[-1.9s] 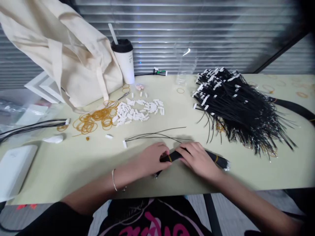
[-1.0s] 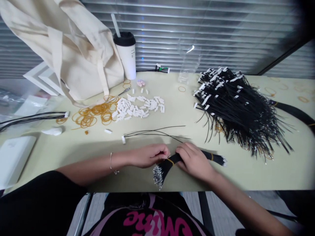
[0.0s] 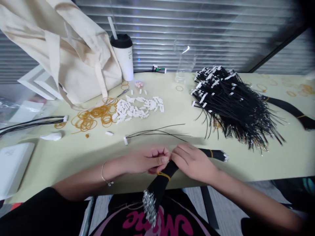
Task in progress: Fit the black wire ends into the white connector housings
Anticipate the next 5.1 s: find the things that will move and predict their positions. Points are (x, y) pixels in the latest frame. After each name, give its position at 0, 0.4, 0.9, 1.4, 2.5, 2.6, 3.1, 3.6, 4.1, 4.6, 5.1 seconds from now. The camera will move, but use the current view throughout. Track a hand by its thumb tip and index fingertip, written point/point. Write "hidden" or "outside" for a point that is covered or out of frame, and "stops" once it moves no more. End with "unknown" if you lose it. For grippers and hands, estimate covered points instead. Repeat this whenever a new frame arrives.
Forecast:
bundle of black wires: (178, 161) (174, 162) (175, 164) (174, 171) (198, 163) (201, 165) (192, 158) (190, 154) (143, 147) (129, 158) (125, 154)
yellow rubber band: (164, 175) (159, 180) (158, 184) (155, 193) (73, 125) (88, 133) (26, 118) (80, 116) hidden hidden hidden
yellow rubber band: (212, 153) (209, 155) (211, 155) (202, 160) hidden hidden hidden (216, 163) (171, 147) (154, 170) (153, 168)
left hand: (171, 158)/(165, 164) (157, 187)/(157, 176) (152, 181)/(154, 187) (152, 181)/(149, 190) (67, 124)/(74, 125) (82, 137)/(90, 130) (35, 122)/(30, 114) (80, 119)/(87, 114) (134, 165)/(138, 128) (118, 160)/(122, 156) (145, 165)/(148, 157)
right hand: (174, 156)/(176, 158) (171, 161)/(172, 162) (171, 163)/(172, 164) (167, 171)/(168, 171) (188, 158)/(183, 154) (190, 158)/(185, 152) (190, 158)/(183, 154) (185, 153)/(178, 151) (134, 148)/(131, 146) (160, 165)/(155, 164) (157, 167)/(156, 166)

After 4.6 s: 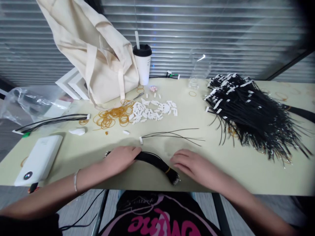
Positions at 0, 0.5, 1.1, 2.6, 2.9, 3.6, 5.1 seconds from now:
bundle of black wires: (144, 157) (140, 152) (140, 150) (95, 87) (74, 87) (128, 130) hidden
white connector with black wires: (170, 134) (170, 134) (170, 134) (170, 134) (170, 134) (170, 134) (175, 157)
yellow rubber band: (168, 170) (167, 169) (162, 172) (251, 102) hidden hidden hidden
left hand: (134, 157)/(137, 155) (159, 165)/(162, 157) (159, 169)/(159, 163) (111, 92)/(107, 83) (98, 84)/(90, 81) (154, 131)/(155, 130) (150, 159)/(155, 158)
right hand: (177, 166)/(170, 165) (172, 168)/(170, 167) (168, 171)/(168, 173) (254, 104)/(253, 104) (204, 118)/(200, 118) (162, 148)/(159, 140) unknown

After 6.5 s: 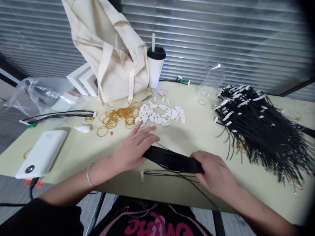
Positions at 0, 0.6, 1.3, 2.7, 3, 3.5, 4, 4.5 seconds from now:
bundle of black wires: (172, 160) (161, 141) stops
white connector with black wires: (172, 174) (172, 174) (172, 174) (172, 174) (172, 174) (175, 176) (187, 146) (177, 135)
single black wire: hidden hidden hidden hidden (138, 158) (170, 149) (201, 173) (174, 149)
left hand: (146, 148)/(157, 139) (145, 144)/(146, 139) (113, 169)/(114, 167) (124, 165)/(119, 160) (123, 165)/(117, 166) (142, 177)/(141, 176) (170, 139)/(165, 135) (157, 142)/(154, 140)
right hand: (196, 164)/(188, 159) (180, 150)/(182, 148) (158, 153)/(157, 148) (143, 157)/(143, 154) (140, 156)/(141, 158) (176, 144)/(169, 145) (195, 154)/(191, 151) (166, 147)/(165, 149)

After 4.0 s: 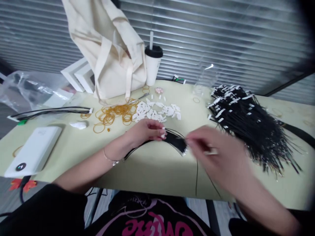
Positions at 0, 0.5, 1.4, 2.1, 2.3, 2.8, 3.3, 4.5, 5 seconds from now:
white connector with black wires: (183, 139) (174, 129) (171, 133) (161, 117) stops
single black wire: (197, 161) (171, 142) (166, 139) hidden hidden hidden hidden hidden hidden
left hand: (168, 132)/(163, 129) (155, 135)/(152, 134) (155, 136)/(152, 135) (144, 118)/(143, 117) stops
right hand: (191, 143)/(187, 141) (164, 141)/(162, 142) (157, 141)/(157, 144) (135, 154)/(135, 156) (135, 154)/(134, 156) (133, 155)/(133, 157) stops

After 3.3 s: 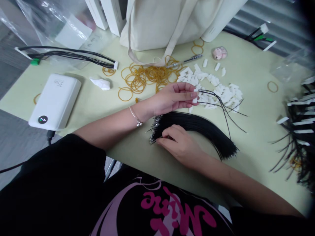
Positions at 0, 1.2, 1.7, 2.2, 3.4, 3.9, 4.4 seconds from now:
white connector with black wires: (219, 102) (218, 101) (225, 103) (239, 115) (249, 118) (247, 119) (240, 117)
single black wire: hidden hidden hidden (285, 162) (245, 136) (244, 137) (230, 135)
left hand: (197, 95)/(194, 92) (198, 95)/(194, 92) (200, 97)/(194, 93) (207, 107)/(201, 103) (214, 115)/(211, 110) (216, 117)/(210, 111) (209, 116)/(201, 112)

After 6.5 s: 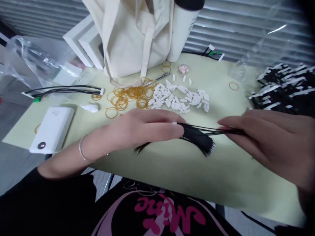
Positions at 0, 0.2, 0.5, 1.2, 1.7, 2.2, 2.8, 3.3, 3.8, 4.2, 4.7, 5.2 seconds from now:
white connector with black wires: (209, 130) (201, 156) (189, 165) (186, 165) (184, 164) (184, 164) (183, 164) (185, 164) (223, 138) (209, 128) (208, 127) (210, 130)
single black wire: hidden hidden hidden hidden hidden hidden hidden (170, 127) (285, 119) (215, 124) (213, 123) (215, 126)
left hand: (173, 131)/(184, 125) (162, 157)/(175, 159) (162, 173)/(168, 174) (156, 167)/(161, 164) (156, 166)/(161, 163) (155, 165)/(159, 154) (156, 165)/(160, 158) (155, 160)/(158, 154) (184, 115)/(184, 108) (183, 121)/(182, 115) (183, 123)/(183, 117) (185, 125)/(186, 118)
right hand: (220, 137)/(215, 127) (216, 165)/(209, 159) (193, 167)/(191, 162) (147, 128)/(147, 128) (147, 127)/(148, 129) (148, 124)/(148, 126) (147, 127)/(146, 128) (150, 126)/(150, 128) (239, 119)/(234, 128) (193, 120)/(192, 126) (192, 122)/(193, 127) (194, 123)/(192, 129)

